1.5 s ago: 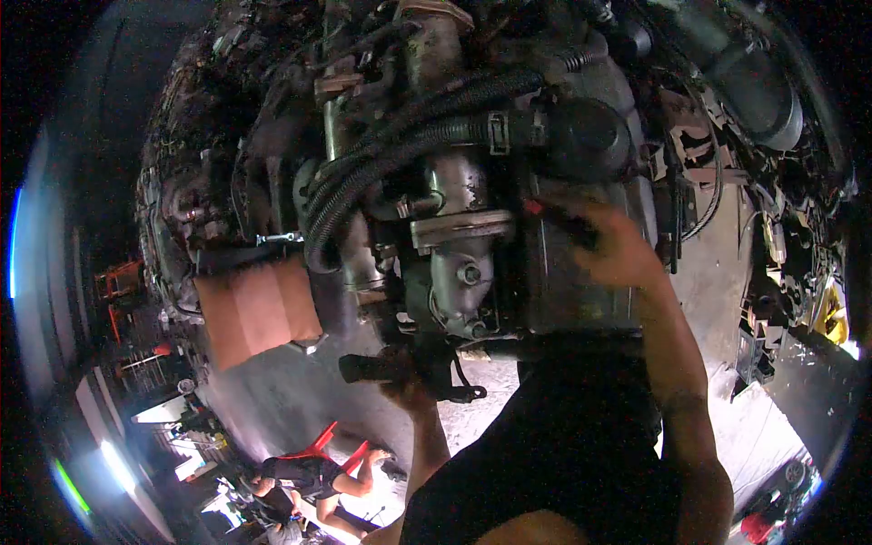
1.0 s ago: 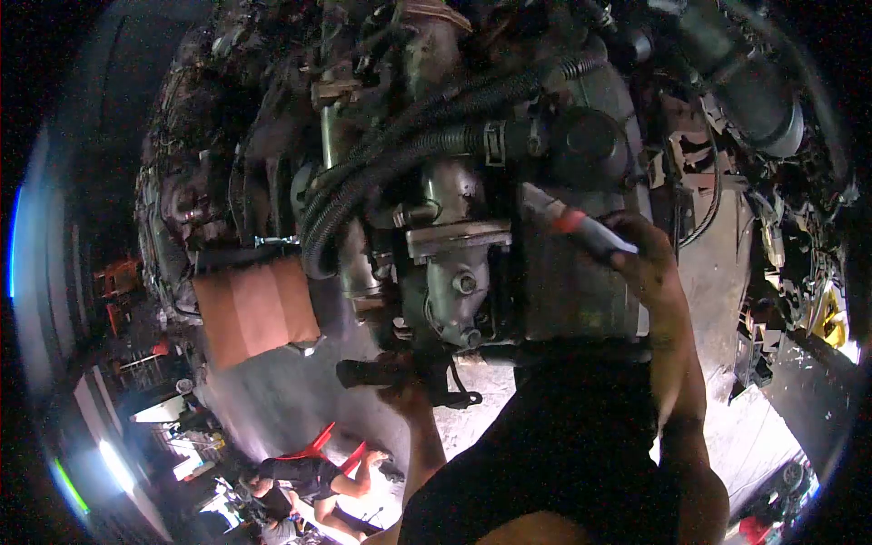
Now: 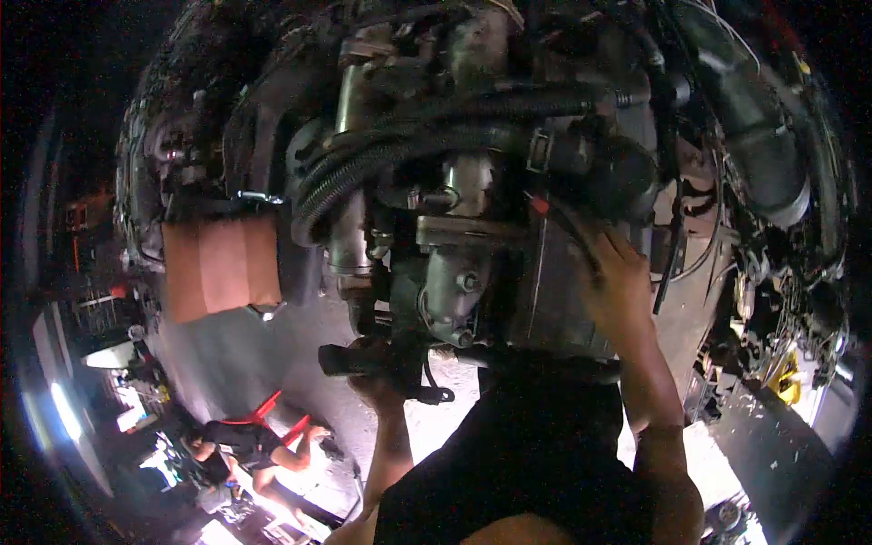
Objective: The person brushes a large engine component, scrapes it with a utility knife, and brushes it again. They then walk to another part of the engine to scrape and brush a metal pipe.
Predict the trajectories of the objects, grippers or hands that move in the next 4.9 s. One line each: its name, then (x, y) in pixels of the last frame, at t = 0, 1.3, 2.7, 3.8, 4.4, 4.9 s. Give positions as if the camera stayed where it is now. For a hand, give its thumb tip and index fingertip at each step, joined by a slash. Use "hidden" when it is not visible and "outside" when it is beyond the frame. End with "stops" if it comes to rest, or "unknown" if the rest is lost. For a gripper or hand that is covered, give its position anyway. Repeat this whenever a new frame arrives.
utility knife with red and black handle: (563, 226) (559, 241) (546, 241) (534, 236) (537, 233) (613, 308)
wooden-handled brush: (354, 360) (341, 353) (350, 354) (353, 355) (349, 357) (393, 263)
left hand: (381, 350)/(368, 338) (374, 344)/(366, 337) (383, 345)/(371, 333) (380, 344)/(370, 333) (377, 344)/(368, 334) (355, 307)/(352, 260)
right hand: (586, 256)/(579, 218) (600, 266)/(573, 228) (597, 275)/(566, 231) (581, 272)/(551, 226) (577, 274)/(553, 227) (626, 332)/(623, 299)

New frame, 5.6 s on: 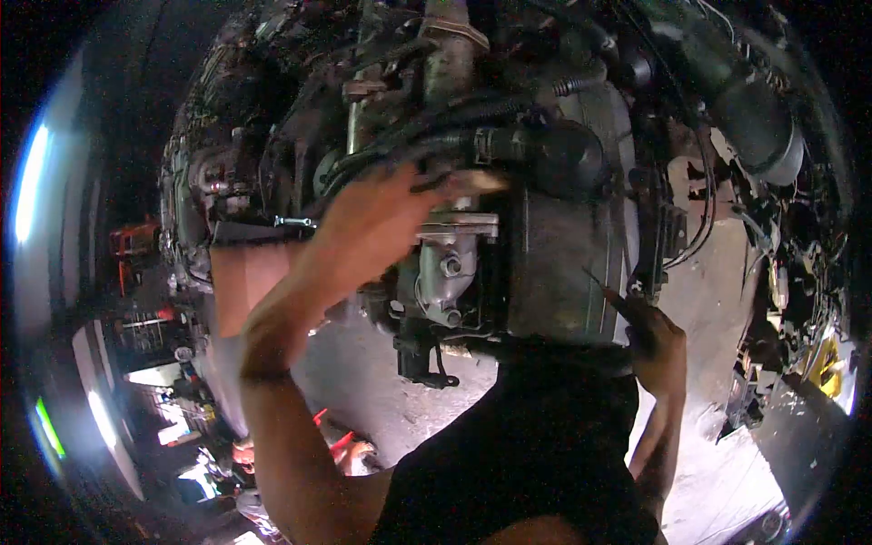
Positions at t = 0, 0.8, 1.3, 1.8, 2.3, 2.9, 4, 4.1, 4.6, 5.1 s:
utility knife with red and black handle: (621, 307) (617, 302) (588, 262) (600, 270) (568, 280) (532, 233) (518, 212) (516, 221) (504, 200) (505, 205)
wooden-handled brush: (461, 181) (368, 233) (524, 212) (499, 236) (364, 244) (403, 253) (355, 260) (346, 257) (353, 236) (356, 234)
left hand: (405, 212)/(450, 183) (317, 283)/(320, 234) (469, 206)/(471, 193) (450, 200)/(447, 192) (382, 239)/(382, 217) (402, 219)/(383, 201) (356, 220)/(345, 206) (346, 218)/(335, 206) (357, 212)/(350, 205) (356, 214)/(351, 206)
right hand: (639, 332)/(626, 299) (635, 322)/(624, 293) (590, 307)/(585, 287) (609, 297)/(608, 267) (581, 305)/(579, 270) (541, 253)/(538, 219) (522, 230)/(520, 194) (519, 237)/(517, 202) (511, 219)/(506, 187) (514, 226)/(506, 191)

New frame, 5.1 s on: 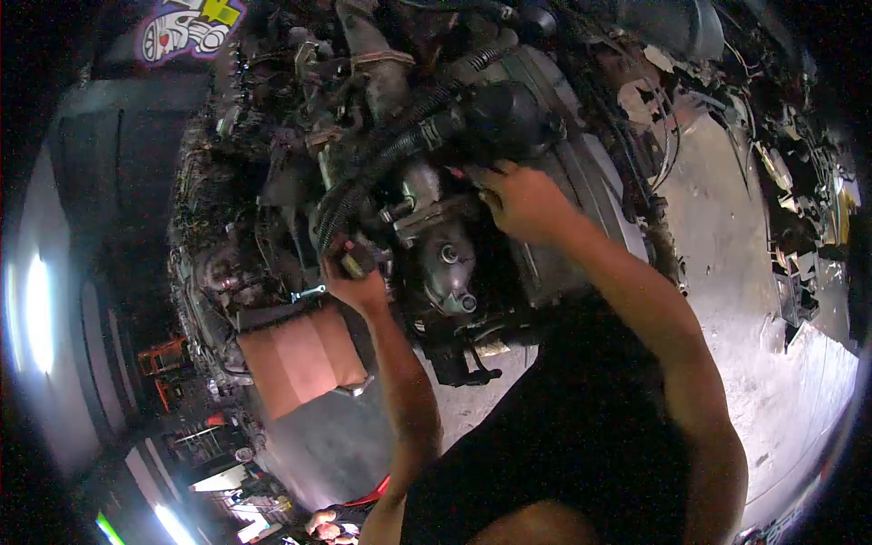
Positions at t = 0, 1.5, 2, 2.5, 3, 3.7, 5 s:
utility knife with red and black handle: (471, 178) (466, 184) (489, 190) (478, 185) (474, 178) (465, 166) (454, 182)
right hand: (487, 194)/(467, 166) (485, 200)/(459, 163) (496, 211)/(482, 187) (490, 200)/(472, 171) (488, 192)/(468, 165) (475, 182)/(459, 153) (484, 206)/(457, 165)

